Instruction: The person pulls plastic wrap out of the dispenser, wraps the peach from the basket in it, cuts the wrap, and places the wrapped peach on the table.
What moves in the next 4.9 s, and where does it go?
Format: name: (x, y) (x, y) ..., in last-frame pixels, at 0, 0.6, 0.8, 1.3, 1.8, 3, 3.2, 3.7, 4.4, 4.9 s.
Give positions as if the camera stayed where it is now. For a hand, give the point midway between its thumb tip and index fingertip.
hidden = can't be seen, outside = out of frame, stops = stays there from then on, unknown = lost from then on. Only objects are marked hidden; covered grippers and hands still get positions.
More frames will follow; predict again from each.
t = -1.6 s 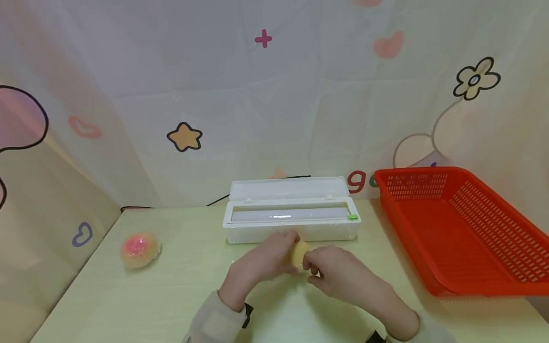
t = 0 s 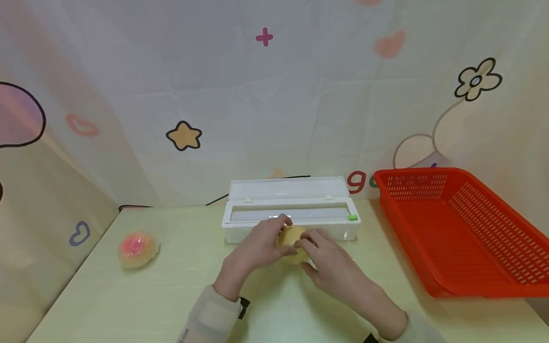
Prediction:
yellow peach: (293, 244) (291, 242) (292, 241) (295, 236) (297, 230) (289, 217) (289, 215) (289, 212) (285, 200) (285, 194)
clear plastic wrap sheet: (279, 222) (282, 226) (285, 222) (293, 219) (295, 217) (272, 218) (271, 218) (271, 217) (265, 210) (266, 206)
left hand: (294, 235) (290, 227) (288, 224) (294, 233) (296, 226) (238, 204) (233, 216) (247, 215) stops
right hand: (298, 251) (297, 245) (298, 239) (301, 231) (301, 227) (292, 218) (292, 214) (292, 210) (289, 199) (289, 194)

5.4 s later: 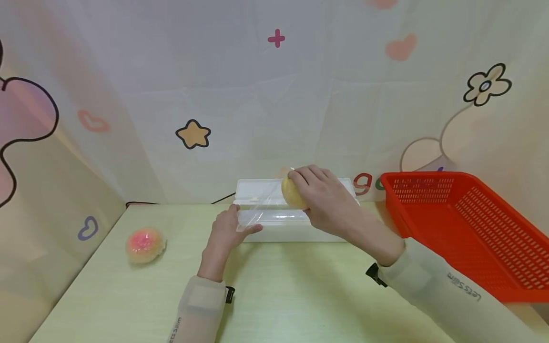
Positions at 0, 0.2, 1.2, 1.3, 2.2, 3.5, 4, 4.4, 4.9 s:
yellow peach: (294, 191) (295, 188) (305, 226) (306, 234) (301, 263) (297, 247) (296, 244) (296, 241) (295, 235)
clear plastic wrap sheet: (274, 203) (275, 202) (279, 228) (278, 234) (277, 256) (276, 249) (276, 248) (275, 245) (276, 239)
right hand: (298, 191) (298, 190) (306, 222) (307, 230) (301, 260) (296, 240) (296, 248) (297, 247) (298, 235)

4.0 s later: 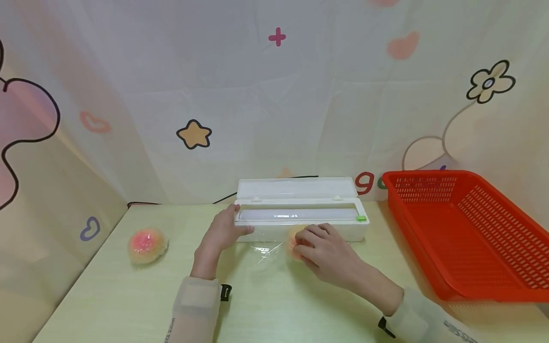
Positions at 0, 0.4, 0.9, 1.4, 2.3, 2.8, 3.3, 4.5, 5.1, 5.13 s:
yellow peach: (298, 244) (298, 241) (296, 234) (297, 224) (296, 213) (295, 208) (295, 201) (299, 191) stops
clear plastic wrap sheet: (277, 248) (276, 245) (277, 239) (276, 227) (278, 215) (277, 210) (276, 202) (280, 195) stops
right hand: (297, 248) (298, 247) (299, 235) (301, 221) (300, 208) (300, 202) (299, 198) (301, 188) stops

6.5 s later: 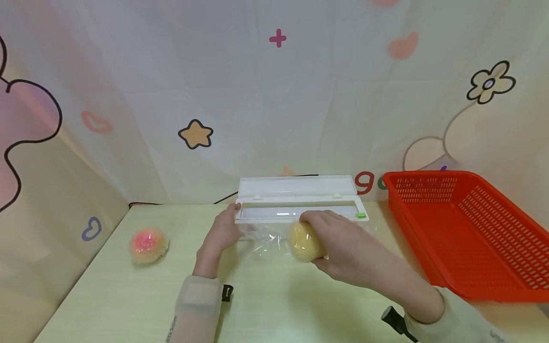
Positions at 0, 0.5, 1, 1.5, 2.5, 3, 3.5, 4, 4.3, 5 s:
yellow peach: (306, 241) (303, 257) (300, 253) (298, 246) (295, 238) (294, 234) (295, 230) (294, 225) (295, 221) (293, 206)
clear plastic wrap sheet: (281, 237) (280, 250) (278, 249) (277, 245) (277, 239) (277, 236) (277, 230) (276, 226) (275, 223) (274, 210)
right hand: (308, 238) (303, 254) (299, 251) (298, 242) (295, 235) (295, 240) (296, 227) (296, 223) (296, 220) (296, 204)

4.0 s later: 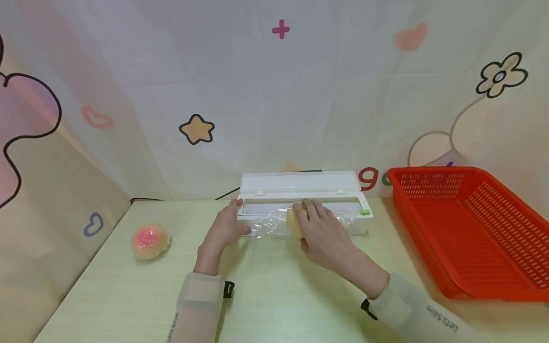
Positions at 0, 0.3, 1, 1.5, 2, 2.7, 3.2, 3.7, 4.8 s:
yellow peach: (297, 222) (298, 218) (295, 203) (293, 198) (293, 198) (299, 203) (299, 228) (301, 243) (301, 254)
clear plastic wrap sheet: (278, 223) (278, 220) (277, 207) (275, 203) (275, 203) (278, 211) (277, 229) (282, 238) (283, 250)
left hand: (248, 212) (250, 211) (253, 208) (255, 211) (254, 209) (252, 209) (253, 209) (266, 213) (270, 250)
right hand: (298, 220) (299, 217) (298, 201) (297, 196) (297, 197) (301, 203) (301, 225) (301, 243) (302, 251)

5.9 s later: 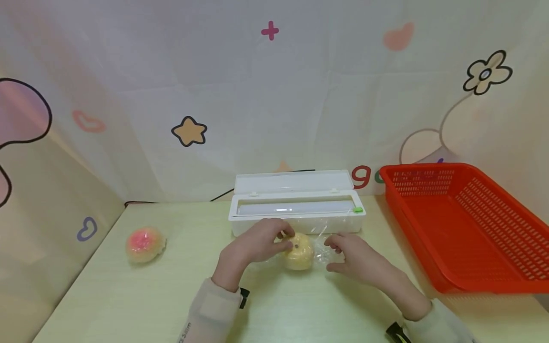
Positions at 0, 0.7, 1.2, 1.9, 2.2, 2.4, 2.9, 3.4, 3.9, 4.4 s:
clear plastic wrap sheet: (315, 249) (326, 248) (341, 252) stops
left hand: (294, 237) (295, 235) (321, 220) (353, 204) (358, 207) (360, 208) (356, 207) (350, 207) (334, 207) (303, 209)
right hand: (323, 253) (335, 235) (345, 222) (348, 229) stops

